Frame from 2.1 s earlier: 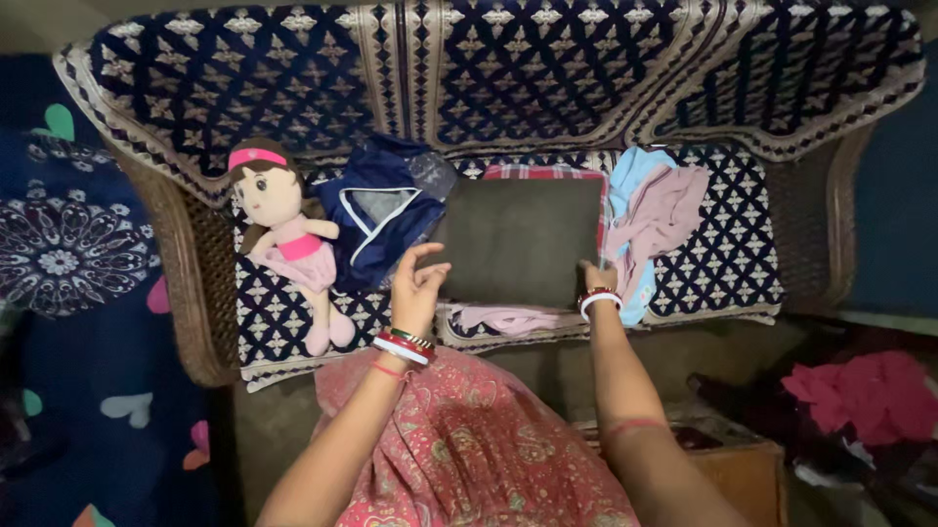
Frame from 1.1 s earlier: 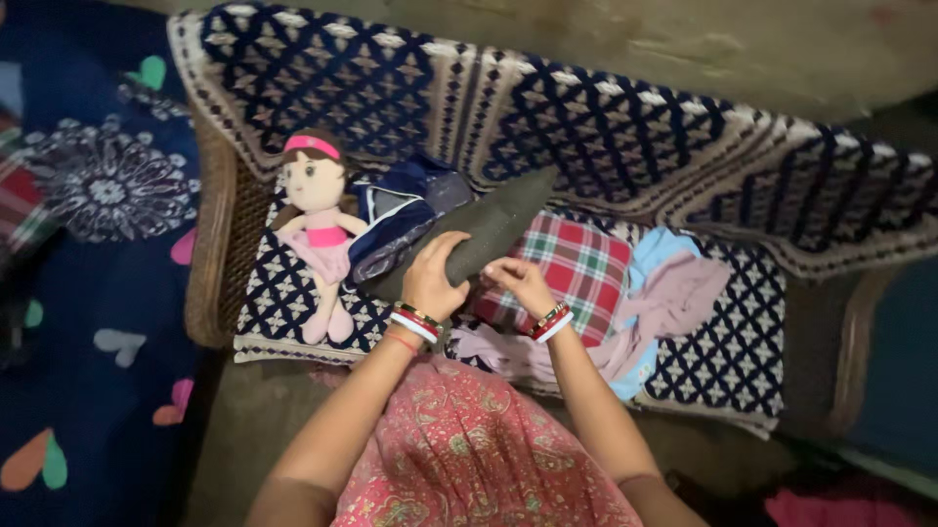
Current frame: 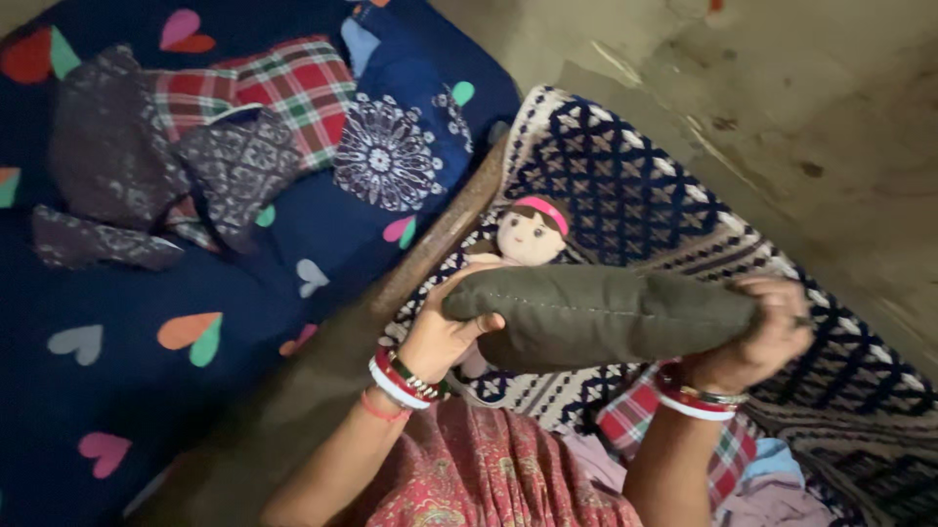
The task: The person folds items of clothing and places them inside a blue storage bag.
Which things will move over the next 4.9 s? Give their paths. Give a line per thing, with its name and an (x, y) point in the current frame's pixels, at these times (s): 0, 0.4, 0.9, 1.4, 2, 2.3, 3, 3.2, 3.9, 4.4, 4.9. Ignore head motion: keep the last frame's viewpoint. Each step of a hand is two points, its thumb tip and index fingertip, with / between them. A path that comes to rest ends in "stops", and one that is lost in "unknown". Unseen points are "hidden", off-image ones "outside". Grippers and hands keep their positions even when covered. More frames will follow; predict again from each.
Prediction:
dark olive cushion: (598, 313) (534, 71) (387, 130) stops
red plaid cushion: (645, 425) (645, 425) (645, 425) (645, 425) (645, 425) (645, 425) (647, 430) (660, 418) (668, 429) (641, 408) (627, 403)
red plaid cushion: hidden hidden hidden hidden hidden hidden hidden (848, 491) (848, 491) (848, 491) (696, 449)
pale pink garment: (762, 505) (762, 505) (762, 505) (762, 505) (762, 505) (762, 505) (708, 506) (679, 481) (649, 453) outside outside
left hand: (507, 324)/(503, 276) (266, 105)/(288, 1) (369, 197)/(371, 192) (470, 251)/(474, 248) (601, 370)/(606, 369) (648, 415)/(652, 410) (638, 428)/(643, 423) (637, 442)/(639, 425) (641, 444)/(653, 417) (621, 423)/(623, 391) (602, 426)/(601, 393)
right hand: (775, 299)/(736, 298) (690, 21)/(663, 5) (491, 159)/(484, 164) (578, 283)/(568, 286) (680, 446)/(673, 442) (670, 499)/(660, 497) (659, 471)/(665, 491) (638, 443)/(654, 451) (666, 446)/(654, 439) outside (621, 490)/(607, 490)

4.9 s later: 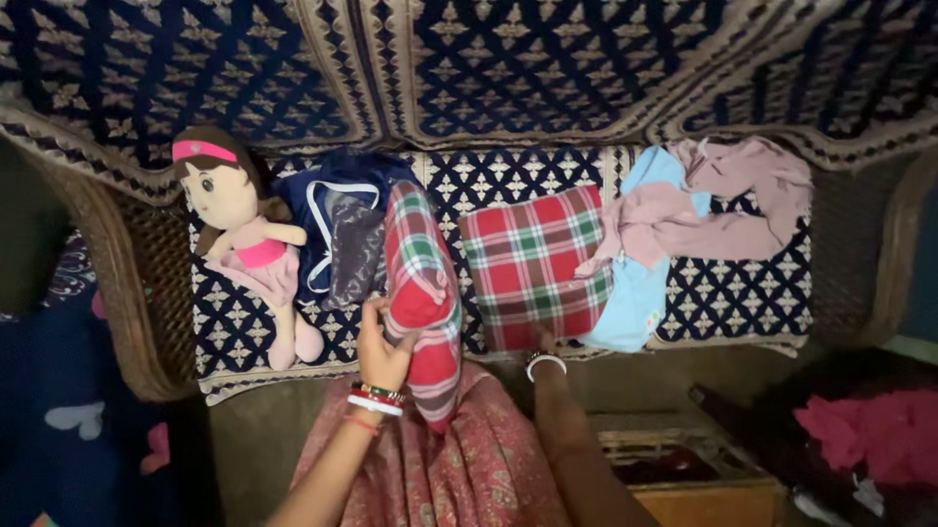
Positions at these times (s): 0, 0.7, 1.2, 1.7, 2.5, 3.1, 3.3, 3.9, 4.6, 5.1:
red plaid cushion: (422, 293) (326, 323) outside outside outside stops
red plaid cushion: (536, 266) (400, 359) outside outside outside stops
plush doll in pink dress: (254, 243) (254, 243) (254, 243) (254, 243) (254, 243) (254, 243) (254, 243) (302, 221) (46, 423) outside
navy and grey patterned storage bag: (349, 237) (349, 237) (349, 237) (349, 237) (349, 237) (349, 237) (349, 237) (392, 209) (161, 325) outside
left hand: (418, 333)/(391, 303) (311, 390)/(264, 372) outside outside (127, 466)/(114, 443) (338, 317)/(328, 300) (334, 287)/(315, 275) (337, 253)/(290, 253) (95, 469)/(31, 468) outside
right hand: (533, 307)/(526, 309) (480, 327)/(479, 312) outside/(21, 459) outside (246, 383)/(233, 365) (431, 291)/(424, 284) (406, 273)/(400, 262) (390, 264)/(384, 251) (158, 340)/(146, 327) outside

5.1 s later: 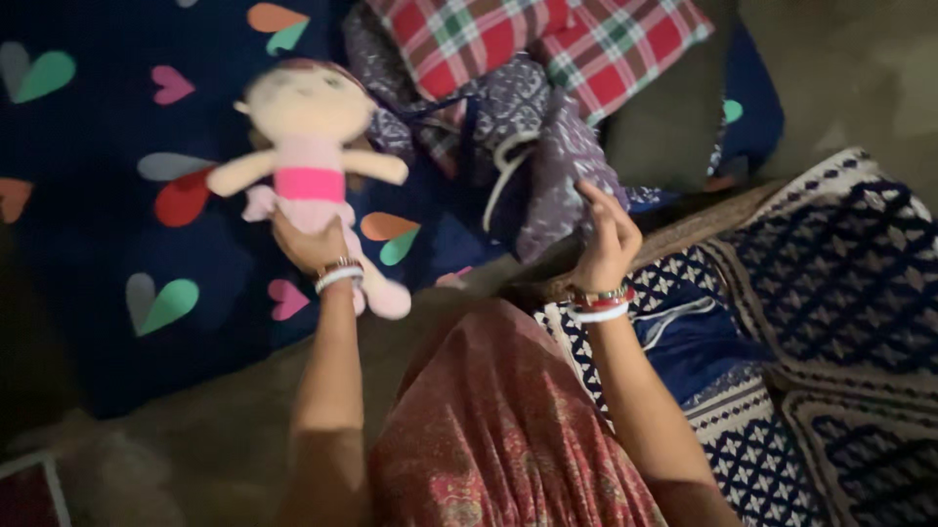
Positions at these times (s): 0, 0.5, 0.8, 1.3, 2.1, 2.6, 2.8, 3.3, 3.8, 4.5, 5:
plush doll in pink dress: (309, 168) (160, 82) (202, 87) (202, 87) hidden hidden hidden hidden hidden hidden hidden
navy and grey patterned storage bag: (554, 183) (369, 125) (390, 162) (390, 162) hidden hidden hidden hidden hidden hidden hidden
left hand: (336, 217)/(275, 201) (322, 178)/(256, 133) (378, 198)/(319, 166) (591, 313)/(597, 280) outside outside outside outside outside outside outside
right hand: (599, 206)/(587, 186) (410, 135)/(387, 117) (438, 157)/(449, 101) (668, 350)/(672, 312) outside outside outside outside outside outside outside

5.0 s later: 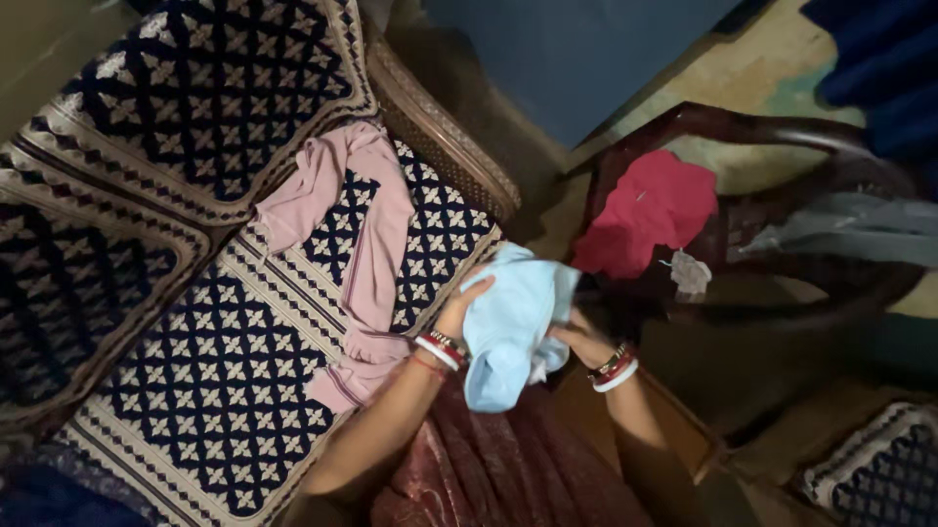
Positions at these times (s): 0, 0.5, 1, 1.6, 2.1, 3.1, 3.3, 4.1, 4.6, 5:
pale pink garment: (366, 227) (366, 227) (358, 192) (470, 311) (710, 509) outside (821, 129) hidden hidden hidden
light blue garment: (513, 322) (591, 229) (653, 183) (653, 183) (653, 183) (653, 183) (653, 183) hidden hidden hidden
left hand: (492, 284)/(505, 271) (425, 256)/(416, 253) (404, 259)/(393, 266) (485, 368)/(488, 340) outside (910, 105)/outside (747, 127)/(777, 71) (415, 359)/(388, 349) outside outside
right hand: (547, 325)/(536, 289) (609, 240)/(604, 237) (586, 250)/(591, 237) (468, 392)/(413, 296) (557, 358)/(578, 275) outside (826, 120)/(853, 66) (487, 263)/(445, 248) (373, 526)/outside outside

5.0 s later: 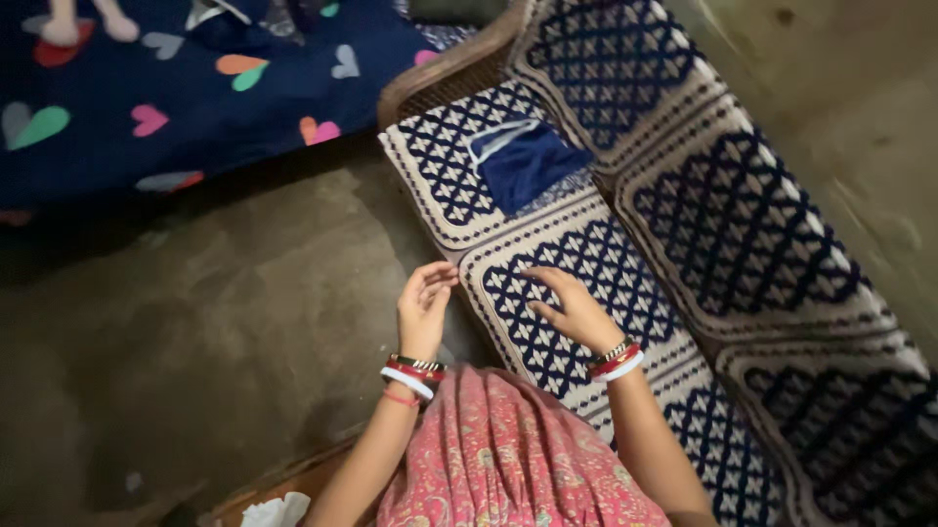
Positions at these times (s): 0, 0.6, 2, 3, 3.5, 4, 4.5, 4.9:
navy and grey patterned storage bag: (528, 164) (528, 164) (474, 115) (420, 70) (321, 67) (203, 36) (162, 51) (148, 43)
left hand: (447, 285)/(448, 266) (359, 140)/(358, 124) (372, 38)/(381, 35) (387, 31)/(401, 23) outside outside outside (80, 12)/(114, 6)
right hand: (533, 307)/(525, 274) (466, 155)/(458, 127) (435, 128)/(450, 129) (441, 68)/(442, 64) (317, 32)/(324, 30) outside (140, 23)/(168, 12) outside

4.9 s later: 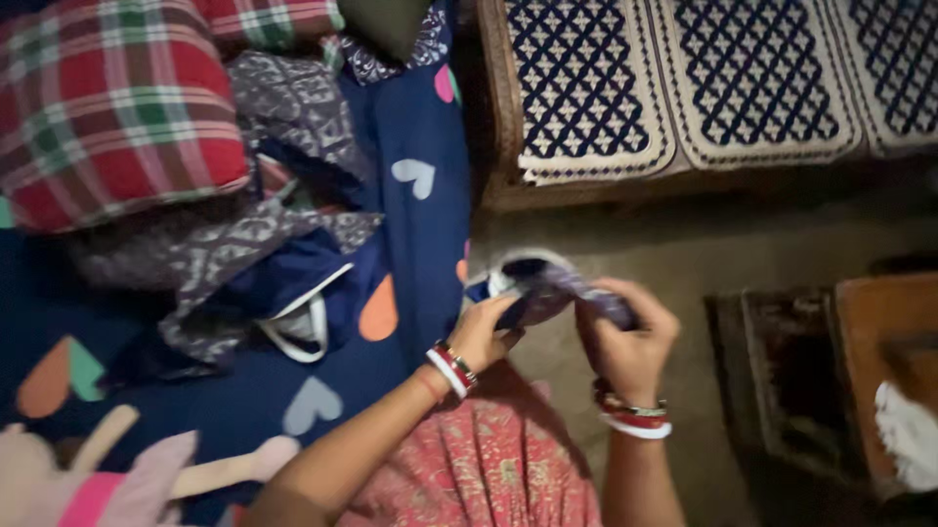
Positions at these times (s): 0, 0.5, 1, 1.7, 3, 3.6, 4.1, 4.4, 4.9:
red plaid cushion: (114, 114) (114, 114) (114, 114) (114, 114) (114, 114) (114, 114) (114, 114) (207, 126) (165, 130)
navy and grey patterned storage bag: (249, 293) (249, 293) (249, 293) (249, 293) (301, 311) (212, 378) (211, 347) stops
navy and grey patterned storage bag: (550, 293) (512, 340) (393, 304) (414, 332) (405, 362) (370, 360) (412, 328) stops
grey patterned fabric cover: (132, 252) (132, 252) (132, 252) (132, 252) (132, 252) (132, 252) (238, 231) (235, 222) (196, 225)
left hand: (524, 333)/(528, 298) (380, 301)/(374, 284) (209, 244)/(193, 230) (342, 434)/(345, 423) (193, 374)/(193, 358) (178, 331)/(172, 323) (308, 247)/(325, 214) (319, 210)/(315, 194) (305, 219)/(301, 209)
right hand: (602, 311)/(601, 284) (647, 319)/(662, 320) (606, 265)/(611, 261) (545, 361)/(540, 351) (447, 357)/(443, 354) (406, 324)/(400, 319) (407, 333)/(412, 290) (408, 334)/(408, 287) (400, 308)/(392, 262)

